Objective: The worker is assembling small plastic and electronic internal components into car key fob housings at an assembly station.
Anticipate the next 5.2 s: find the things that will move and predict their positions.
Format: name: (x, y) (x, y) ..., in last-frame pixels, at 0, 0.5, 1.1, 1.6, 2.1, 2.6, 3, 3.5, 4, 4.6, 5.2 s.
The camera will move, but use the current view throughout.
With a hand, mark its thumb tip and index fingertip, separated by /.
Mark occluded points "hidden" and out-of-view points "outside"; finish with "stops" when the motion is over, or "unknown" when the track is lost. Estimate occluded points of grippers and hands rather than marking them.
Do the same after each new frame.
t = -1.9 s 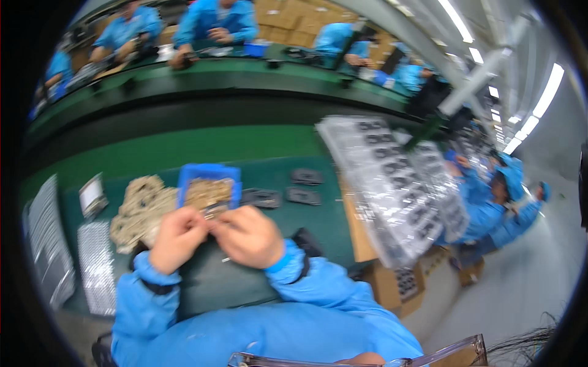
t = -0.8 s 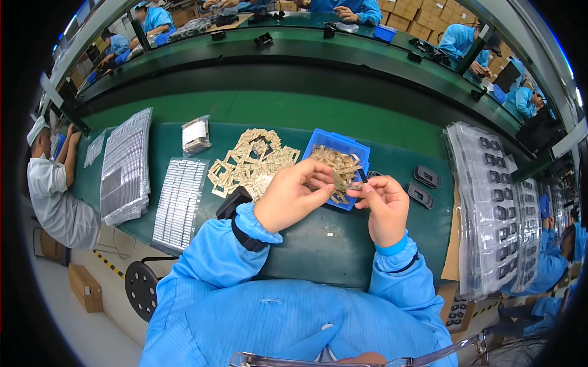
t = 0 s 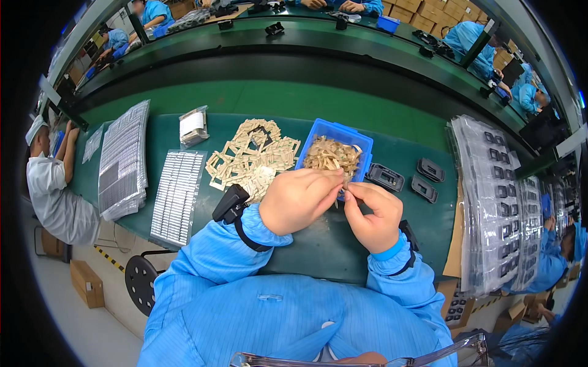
black adhesive strip with paper tabs: (344, 188) (340, 188) (357, 164) (362, 198) (366, 230) (428, 195) (406, 191) (405, 207) (367, 238) (345, 252) (333, 249)
black key fob housing: (424, 189) (424, 189) (424, 189) (424, 189) (424, 189) (424, 189) (424, 189) (414, 207) (364, 238) (344, 228) (322, 249)
left hand: (333, 189)/(337, 179) (329, 185)/(331, 177) (315, 162)/(320, 148) (332, 194)/(336, 185) (345, 236)/(354, 230) (348, 236)/(359, 226) (351, 235)/(361, 223) (358, 236)/(364, 223) (333, 250)/(339, 226) (335, 239)/(335, 218) (308, 257)/(309, 235)
right hand: (349, 194)/(350, 187) (347, 195)/(346, 186) (360, 180)/(358, 172) (349, 205)/(365, 175) (365, 244)/(372, 231) (430, 212)/(437, 206) (413, 199)/(418, 188) (415, 222)/(423, 204) (380, 251)/(390, 235) (356, 264)/(364, 244) (347, 259)/(353, 242)

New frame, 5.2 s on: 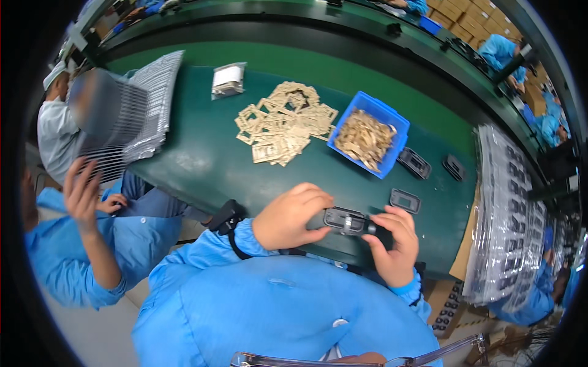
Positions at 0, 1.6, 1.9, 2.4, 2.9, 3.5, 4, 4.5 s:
black key fob housing: (345, 220) (350, 217) (349, 220) (350, 221) (352, 220) (348, 228) (365, 182) (353, 126)
left hand: (326, 228)/(333, 205) (323, 230)/(332, 221) (327, 240)/(339, 227) (328, 236)/(347, 212) (346, 232)/(350, 206) (337, 234)/(356, 208) (341, 195)/(367, 155) (348, 143)/(352, 108)
right hand: (365, 238)/(375, 220) (352, 233)/(358, 216) (363, 228)/(368, 217) (357, 238)/(356, 229) (359, 234)/(360, 225) (377, 240)/(374, 235) unknown

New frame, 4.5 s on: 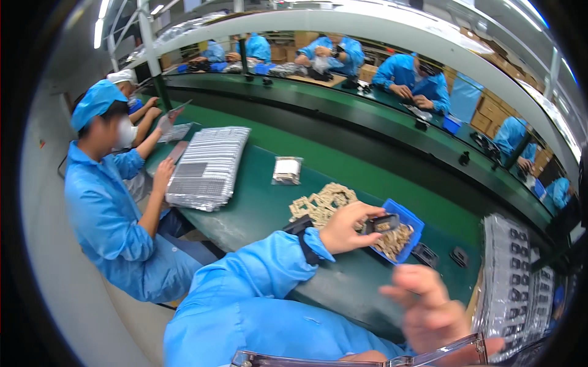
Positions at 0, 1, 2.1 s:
black key fob housing: (381, 224) (395, 243) (391, 238)
left hand: (375, 236)/(381, 209) (387, 251)/(396, 236) (382, 232)/(383, 229)
right hand: (502, 343)/(427, 323) (417, 235)/(414, 231) (390, 258)/(397, 246)

